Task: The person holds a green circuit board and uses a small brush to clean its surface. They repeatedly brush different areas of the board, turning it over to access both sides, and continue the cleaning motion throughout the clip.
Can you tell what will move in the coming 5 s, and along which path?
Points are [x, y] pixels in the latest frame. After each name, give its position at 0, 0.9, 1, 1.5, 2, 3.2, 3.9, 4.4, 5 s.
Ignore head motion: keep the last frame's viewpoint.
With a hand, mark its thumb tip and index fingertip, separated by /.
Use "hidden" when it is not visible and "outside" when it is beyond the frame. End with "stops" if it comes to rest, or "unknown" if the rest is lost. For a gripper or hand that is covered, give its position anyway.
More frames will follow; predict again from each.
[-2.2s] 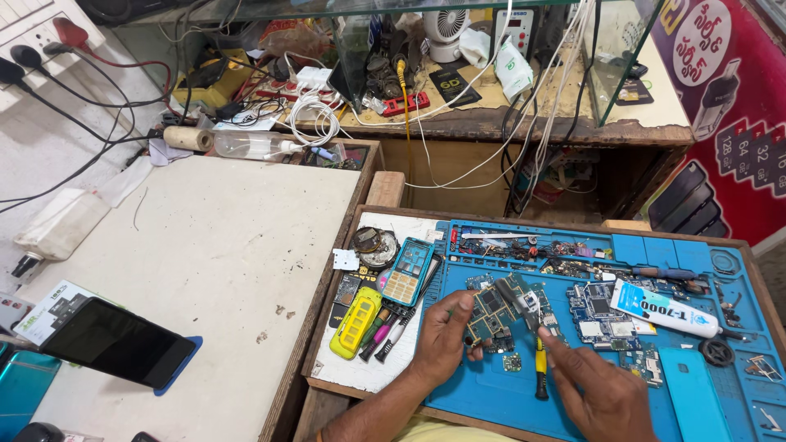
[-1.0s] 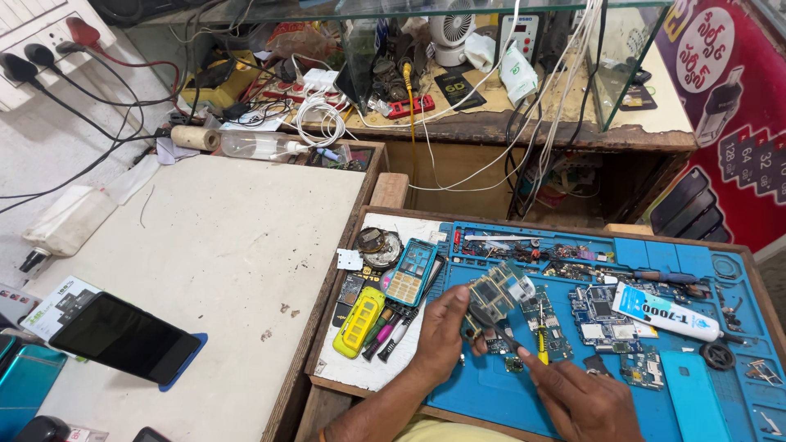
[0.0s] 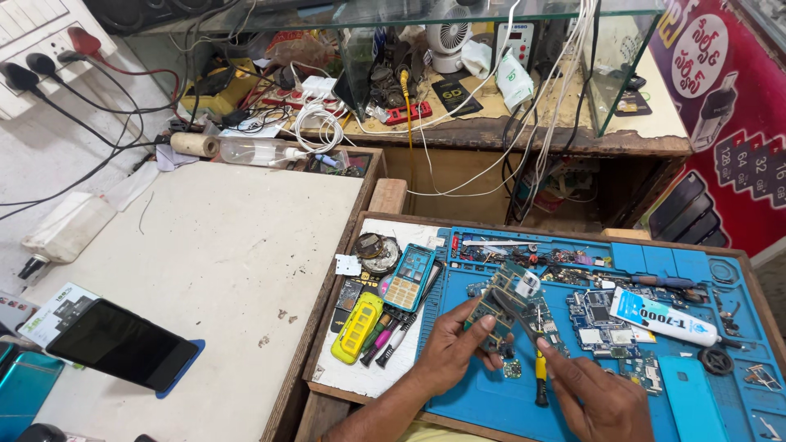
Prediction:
green circuit board with gold frames: [504, 303] [510, 321] [517, 345] [527, 357] [526, 331] [501, 315] [497, 309] [499, 314] [508, 313]
grey and white toothbrush: [537, 339] [582, 312] [569, 316] [553, 327] [582, 310] [537, 345] [551, 353] [544, 355] [548, 363]
left hand: [488, 318]/[503, 299] [473, 305]/[489, 327] [492, 319]/[498, 344] [511, 348]/[507, 313] [511, 358]/[497, 296] [503, 336]/[475, 291] [498, 332]/[468, 288] [500, 338]/[471, 292] [501, 340]/[475, 294]
right hand: [548, 376]/[542, 336] [592, 352]/[591, 318] [580, 360]/[570, 333] [576, 362]/[560, 370] [596, 346]/[577, 338] [556, 383]/[544, 341] [572, 386]/[557, 354] [566, 391]/[551, 354] [570, 392]/[555, 361]

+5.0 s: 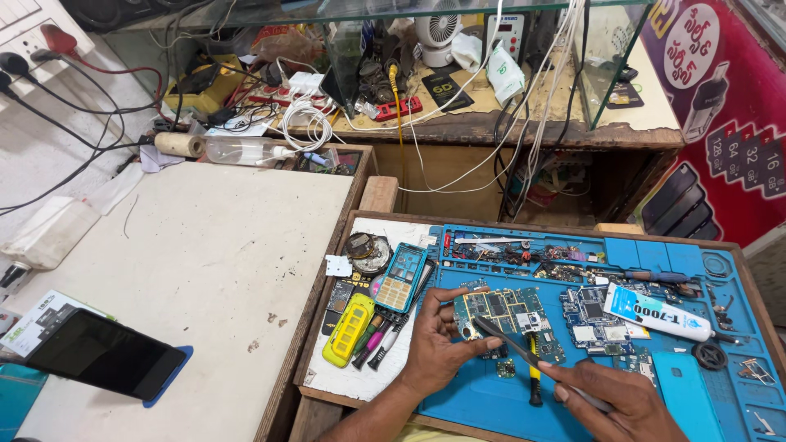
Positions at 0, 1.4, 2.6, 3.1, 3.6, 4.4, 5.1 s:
green circuit board with gold frames: [500, 314] [490, 310] [460, 292] [482, 309] [479, 309] [490, 316] [468, 299]
grey and white toothbrush: [539, 363] [568, 323] [530, 348] [538, 339] [535, 340] [542, 332] [542, 333]
left hand: [492, 341]/[467, 295] [496, 337]/[464, 295] [471, 311]/[435, 277] [491, 336]/[460, 288] [487, 332]/[455, 287] [493, 340]/[465, 291] [478, 319]/[443, 279]
right hand: [561, 392]/[546, 361] [576, 350]/[574, 319] [549, 381]/[539, 346] [551, 371]/[547, 336] [551, 374]/[543, 337] [551, 364]/[549, 328] [549, 364]/[546, 330]

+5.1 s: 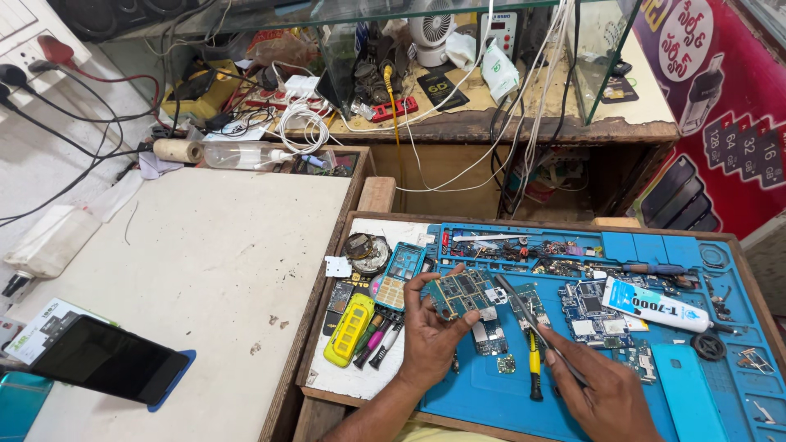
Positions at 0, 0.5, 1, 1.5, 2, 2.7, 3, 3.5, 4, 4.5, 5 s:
green circuit board with gold frames: [464, 295] [459, 293] [458, 288] [458, 287] [489, 275] [495, 308] [499, 308] [497, 308] [502, 308] [494, 285] [492, 285]
grey and white toothbrush: [539, 327] [534, 330] [550, 329] [533, 346] [577, 316] [567, 316] [557, 332] [557, 321] [559, 320] [541, 330] [551, 319]
left hand: [475, 314]/[439, 276] [472, 311]/[436, 272] [434, 292]/[439, 271] [424, 284]/[447, 271] [459, 253]/[501, 245] [485, 264]/[530, 259] [489, 265]/[532, 260] [486, 266]/[531, 260] [491, 267]/[529, 258] [469, 259]/[511, 264] [470, 258]/[508, 268]
right hand: [547, 357]/[544, 324] [547, 361]/[540, 330] [564, 359]/[563, 318] [547, 377]/[546, 342] [586, 353]/[592, 320] [575, 348]/[574, 314] [565, 360]/[562, 328] [567, 357]/[566, 322] [570, 352]/[569, 322] [554, 364]/[549, 329] [563, 353]/[561, 321]

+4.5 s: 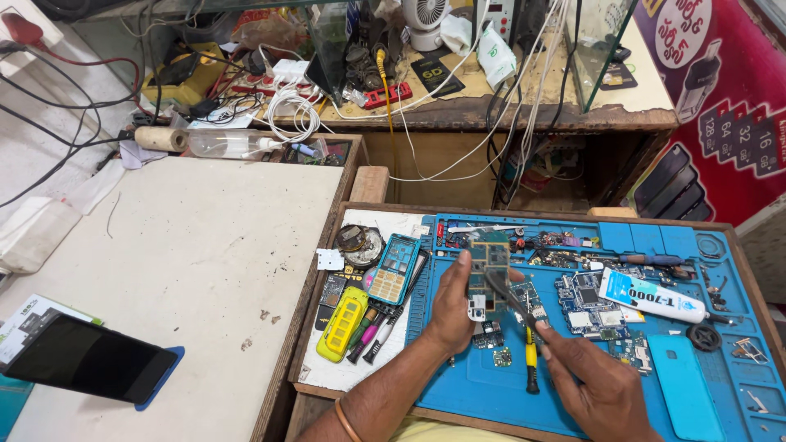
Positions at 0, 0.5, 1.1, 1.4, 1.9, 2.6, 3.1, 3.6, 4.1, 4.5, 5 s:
green circuit board with gold frames: [488, 277] [486, 278] [507, 296] [482, 276] [493, 281] [494, 265] [501, 283] [503, 281] [500, 282] [495, 283] [491, 275]
grey and white toothbrush: [536, 322] [546, 311] [563, 304] [534, 317] [532, 323] [585, 294] [569, 310] [566, 309] [569, 303] [571, 312] [572, 315]
left hand: [462, 252]/[505, 256] [463, 250]/[502, 260] [489, 259]/[528, 274] [456, 246]/[494, 252] [468, 251]/[506, 261] [497, 282]/[501, 242] [513, 306]/[502, 252] [515, 308]/[500, 254] [501, 287]/[513, 263] [478, 277]/[512, 278] [488, 286]/[498, 264]
right hand: [548, 356]/[544, 321] [557, 345]/[556, 313] [571, 338]/[574, 305] [547, 349]/[544, 312] [543, 354]/[537, 317] [596, 332]/[602, 299] [580, 343]/[583, 310] [578, 344]/[582, 310] [580, 339]/[585, 306] [583, 344]/[589, 312] [583, 346]/[588, 314]

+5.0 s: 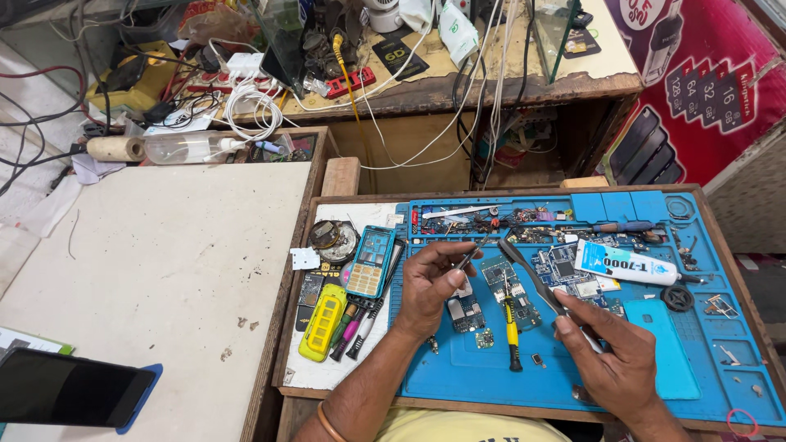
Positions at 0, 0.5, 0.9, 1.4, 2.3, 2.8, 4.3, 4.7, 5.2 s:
green circuit board with gold frames: [464, 263] [468, 267] [468, 267] [463, 265] [466, 270] [462, 270] [515, 287] [508, 276] [503, 281]
grey and white toothbrush: [548, 295] [547, 296] [547, 295] [549, 295] [554, 297] [556, 276] [566, 275] [543, 289] [539, 291]
left hand: [461, 275]/[470, 250] [468, 281]/[475, 255] [469, 281]/[474, 255] [471, 283]/[471, 252] [477, 287]/[478, 261] [436, 243]/[482, 249] [485, 285]/[498, 258] [451, 251]/[480, 258] [452, 250]/[478, 260]
right hand: [560, 325]/[564, 292] [558, 325]/[561, 294] [559, 325]/[561, 292] [563, 323]/[562, 292] [570, 324]/[568, 290] [569, 309]/[572, 276] [571, 319]/[567, 318] [546, 320]/[542, 324] [542, 322]/[535, 324]

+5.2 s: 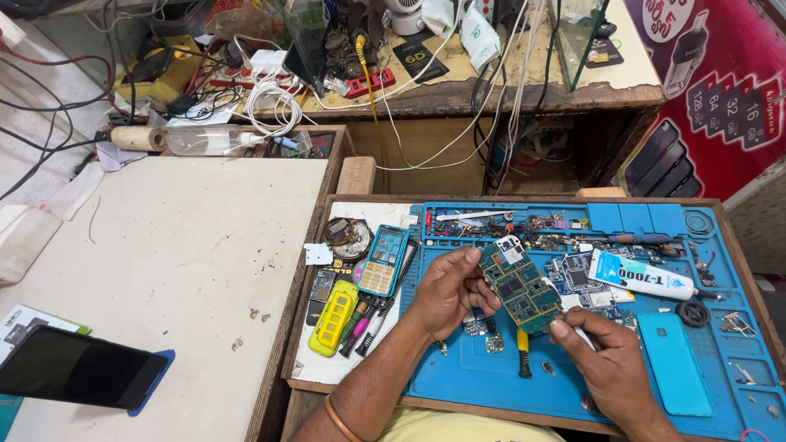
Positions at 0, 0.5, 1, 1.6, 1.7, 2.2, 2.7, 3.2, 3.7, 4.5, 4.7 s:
green circuit board with gold frames: [521, 286] [512, 294] [507, 299] [505, 301] [509, 302] [516, 292] [515, 299] [456, 245] [458, 249] [507, 287] [487, 268]
grey and white toothbrush: [556, 298] [544, 309] [540, 313] [541, 316] [541, 313] [556, 309] [548, 318] [545, 293] [535, 302] [546, 301] [517, 319]
left hand: [471, 252]/[497, 263] [487, 261]/[496, 270] [498, 272]/[500, 272] [491, 264]/[497, 267] [491, 264]/[496, 269] [491, 266]/[498, 267] [504, 326]/[527, 298] [426, 235]/[471, 222] [427, 232]/[481, 230] [483, 264]/[521, 290] [454, 252]/[503, 256]
right hand: [559, 330]/[550, 332] [546, 340]/[537, 341] [536, 348]/[535, 345] [538, 344]/[535, 350] [539, 345]/[535, 349] [553, 332]/[547, 334] [552, 338]/[544, 342] [567, 333]/[565, 292] [547, 342]/[542, 306] [554, 333]/[553, 296] [532, 355]/[520, 319]

